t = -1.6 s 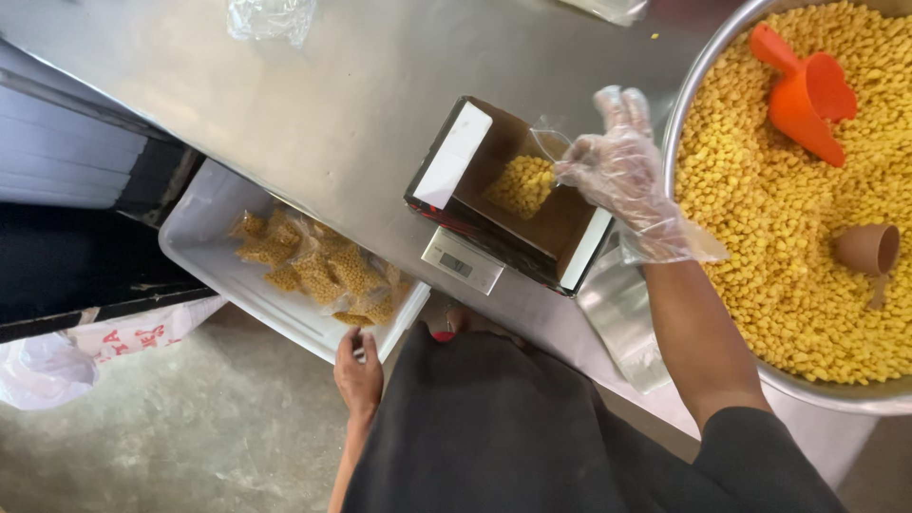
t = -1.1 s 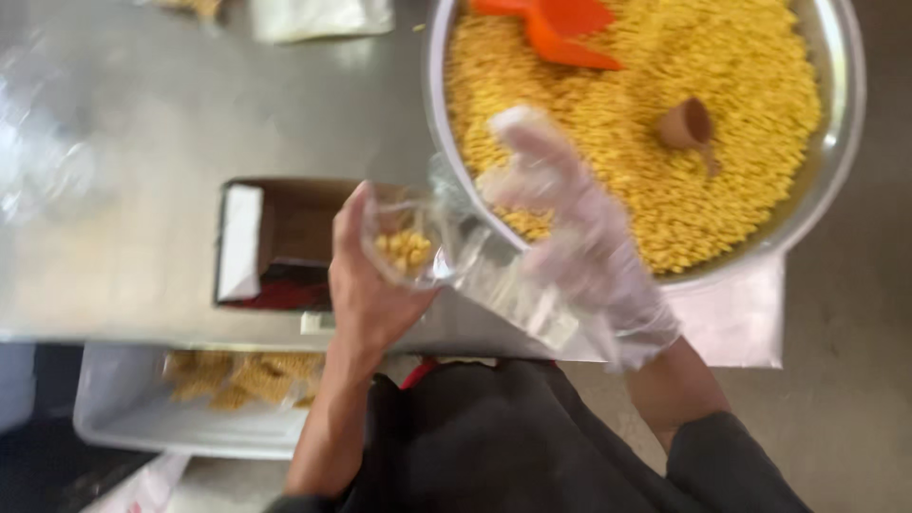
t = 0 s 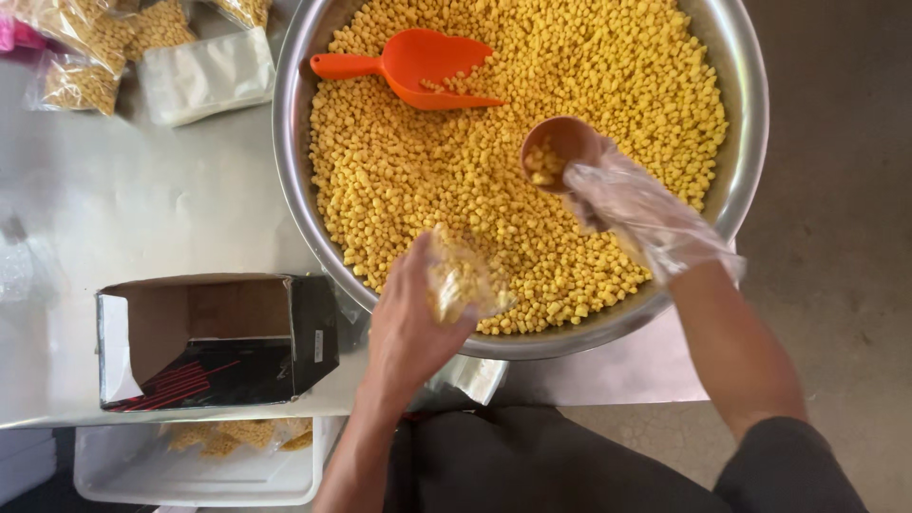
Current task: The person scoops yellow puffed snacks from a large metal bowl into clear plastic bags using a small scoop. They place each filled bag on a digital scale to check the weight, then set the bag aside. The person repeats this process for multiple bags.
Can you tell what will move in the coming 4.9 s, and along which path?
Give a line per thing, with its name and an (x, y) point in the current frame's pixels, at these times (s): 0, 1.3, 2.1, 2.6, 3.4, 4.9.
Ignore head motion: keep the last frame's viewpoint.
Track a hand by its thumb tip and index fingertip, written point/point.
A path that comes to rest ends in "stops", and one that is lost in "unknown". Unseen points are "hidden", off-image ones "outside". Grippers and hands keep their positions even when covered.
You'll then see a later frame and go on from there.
clear plastic snack bag: (459, 278) (152, 336) (190, 312) (190, 311) (170, 364) (490, 387)
small brown scoop: (559, 154) (579, 140) stops
left hand: (470, 308)/(417, 234) (200, 380)/(18, 378) (314, 487)/(325, 495) (267, 476)/(283, 472) (158, 498)/(118, 481) (471, 376)/(467, 354)
right hand: (561, 174)/(573, 137) (213, 315)/(225, 307) (222, 307)/(225, 264) (209, 293)/(224, 247) (215, 380)/(208, 379) (515, 358)/(517, 342)

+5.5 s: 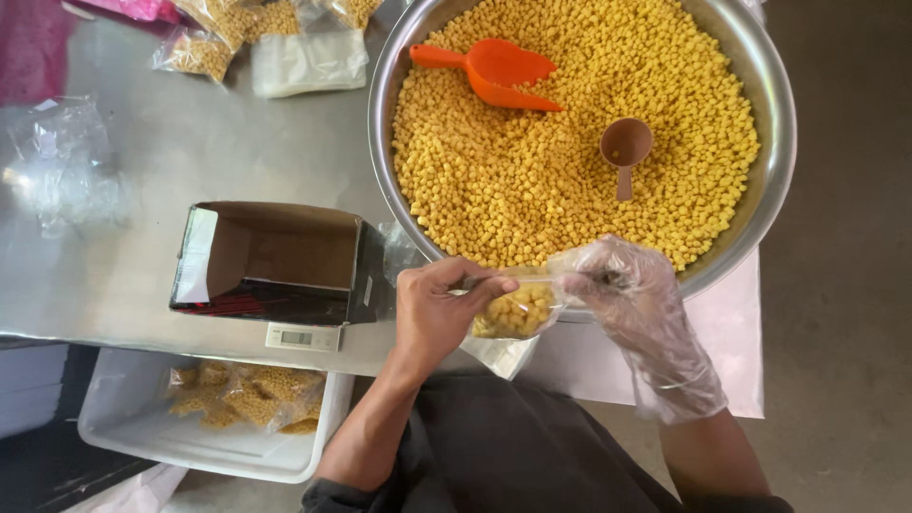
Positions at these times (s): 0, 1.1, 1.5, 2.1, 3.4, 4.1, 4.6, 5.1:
clear plastic snack bag: (516, 305) (525, 333) (517, 328) (461, 381) hidden hidden hidden hidden
clear plastic snack bag: hidden hidden hidden hidden (462, 324) (467, 327) (512, 355) (537, 356)
left hand: (511, 281)/(495, 278) (496, 331)/(488, 322) (512, 332)/(501, 321) (442, 401)/(419, 403) (486, 342)/(481, 310) (484, 339)/(476, 342) (540, 394)/(533, 385) (554, 373)/(543, 372)
right hand: (559, 279)/(577, 285) (577, 310)/(577, 303) (534, 324)/(548, 315) (490, 366)/(506, 359) (586, 392)/(588, 388) (579, 375)/(577, 366) (548, 375)/(540, 378) (556, 380)/(552, 386)

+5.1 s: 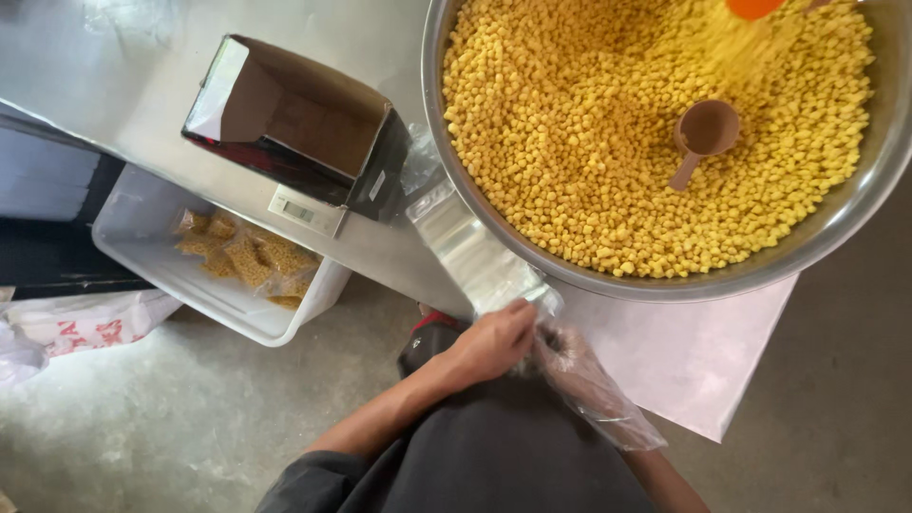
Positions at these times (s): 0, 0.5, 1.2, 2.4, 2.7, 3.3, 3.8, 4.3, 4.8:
small brown scoop: (707, 130) (707, 130) (707, 130) (707, 130) (707, 130) (642, 154) (685, 126) (675, 159) (750, 54)
clear plastic snack bag: (522, 308) (525, 304) (513, 319) (507, 326) (475, 300) (480, 266) (489, 253) (575, 151) (620, 128)
left hand: (531, 329)/(521, 324) (529, 327)/(513, 326) (543, 381)/(539, 367) (501, 359)/(531, 299) (475, 331)/(489, 264) (496, 306)/(478, 211) (502, 303)/(484, 194) (593, 192)/(599, 101) (655, 156)/(651, 72)
right hand: (531, 336)/(526, 341) (556, 325)/(559, 324) (486, 276)/(460, 269) (528, 362)/(514, 350) (521, 332)/(504, 316) (656, 167)/(665, 177) (680, 114)/(690, 108) (681, 200)/(711, 141) (715, 118)/(743, 51)

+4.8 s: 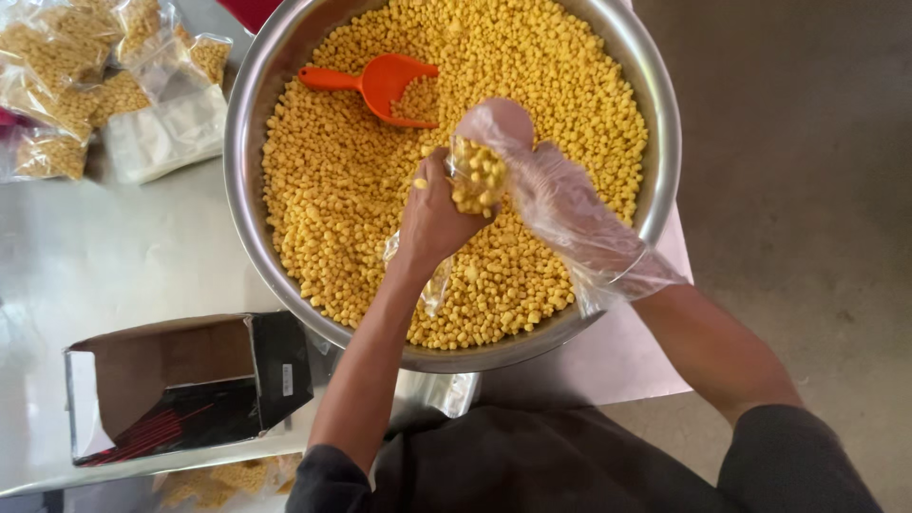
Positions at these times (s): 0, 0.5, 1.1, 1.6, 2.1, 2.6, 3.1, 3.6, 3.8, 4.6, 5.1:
small brown scoop: (494, 128) (551, 117) (563, 87) (528, 59) (503, 191) (509, 185) (516, 179) (523, 173) stops
clear plastic snack bag: (453, 207) (430, 203) (465, 201) (467, 187) (464, 212) (478, 188) (467, 219) (487, 273) (490, 221) (445, 272) (403, 213)
left hand: (495, 213)/(446, 152) (458, 225)/(395, 145) (494, 220)/(455, 139) (493, 204)/(441, 130) (498, 240)/(434, 162) (514, 237)/(440, 153) (488, 231)/(453, 164) (484, 232)/(481, 237) (506, 243)/(475, 198) (446, 290)/(448, 247) (390, 276)/(404, 273)
right hand: (510, 175)/(483, 138) (574, 111)/(546, 135) (586, 135)/(580, 66) (552, 110)/(571, 50) (522, 179)/(491, 191) (500, 192)/(504, 194) (510, 195)/(504, 185) (532, 168)/(531, 145) (517, 237)/(503, 175) (485, 280)/(468, 246) (430, 234)/(435, 237)

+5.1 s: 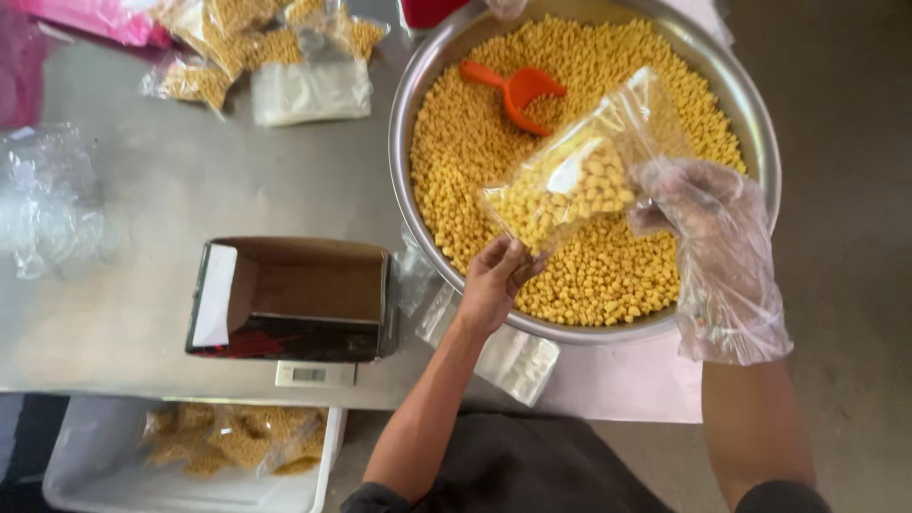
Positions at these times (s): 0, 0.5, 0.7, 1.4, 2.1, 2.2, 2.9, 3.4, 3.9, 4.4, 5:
clear plastic snack bag: (577, 178) (575, 218) (588, 226) (287, 284) (296, 269) (300, 265) (300, 265) (311, 263) (329, 362) (452, 336) (448, 356)
left hand: (515, 244)/(525, 246) (501, 258)/(505, 264) (511, 280)/(519, 273) (349, 504)/(349, 512) (310, 471)/(326, 478) (292, 474)/(325, 480) (301, 499)/(307, 486) (283, 458)/(278, 452) (355, 326)/(343, 311) (442, 314)/(432, 306) (441, 351)/(449, 329)
right hand: (659, 175)/(652, 183) (672, 221)/(665, 213) (659, 218)/(657, 210) (306, 275)/(300, 269) (314, 245)/(309, 224) (319, 235)/(321, 216) (370, 200)/(375, 189) (328, 253)/(339, 243) (366, 320)/(360, 270) (485, 317)/(485, 303) (481, 330)/(477, 327)

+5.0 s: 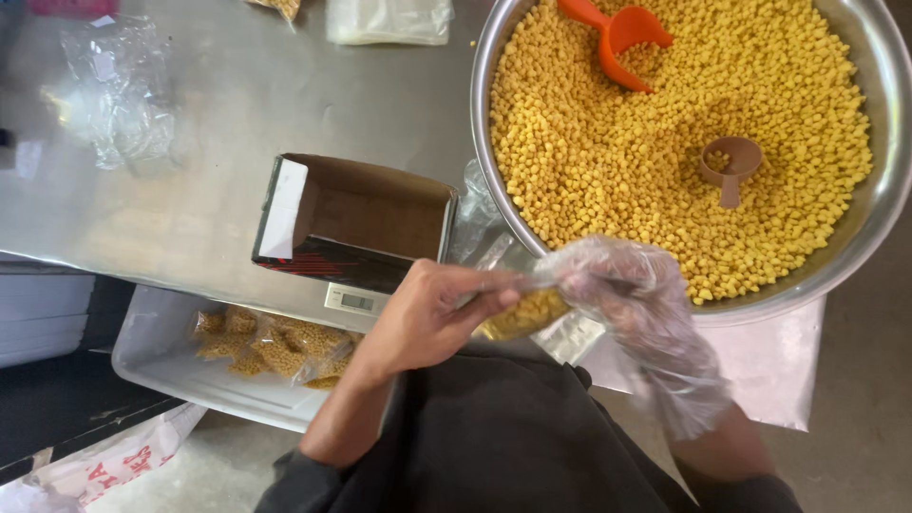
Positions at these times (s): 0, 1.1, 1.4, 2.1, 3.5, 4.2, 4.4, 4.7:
clear plastic snack bag: (523, 306) (376, 378) (387, 406) (264, 429) hidden hidden hidden hidden
clear plastic snack bag: hidden hidden hidden (511, 288) (556, 309) (630, 346) (623, 366) (640, 358)
left hand: (514, 301)/(524, 280) (397, 436)/(370, 438) (385, 445)/(376, 440) (266, 445)/(237, 458) (564, 330)/(555, 294) (592, 364)/(571, 364) (603, 371)/(574, 373) (571, 360)/(558, 365)
right hand: (562, 286)/(558, 282) (421, 410)/(418, 390) (407, 426)/(402, 412) (426, 364)/(442, 358) (637, 349)/(637, 349) (598, 348)/(588, 351) (592, 358)/(591, 370) (613, 346)/(616, 347)

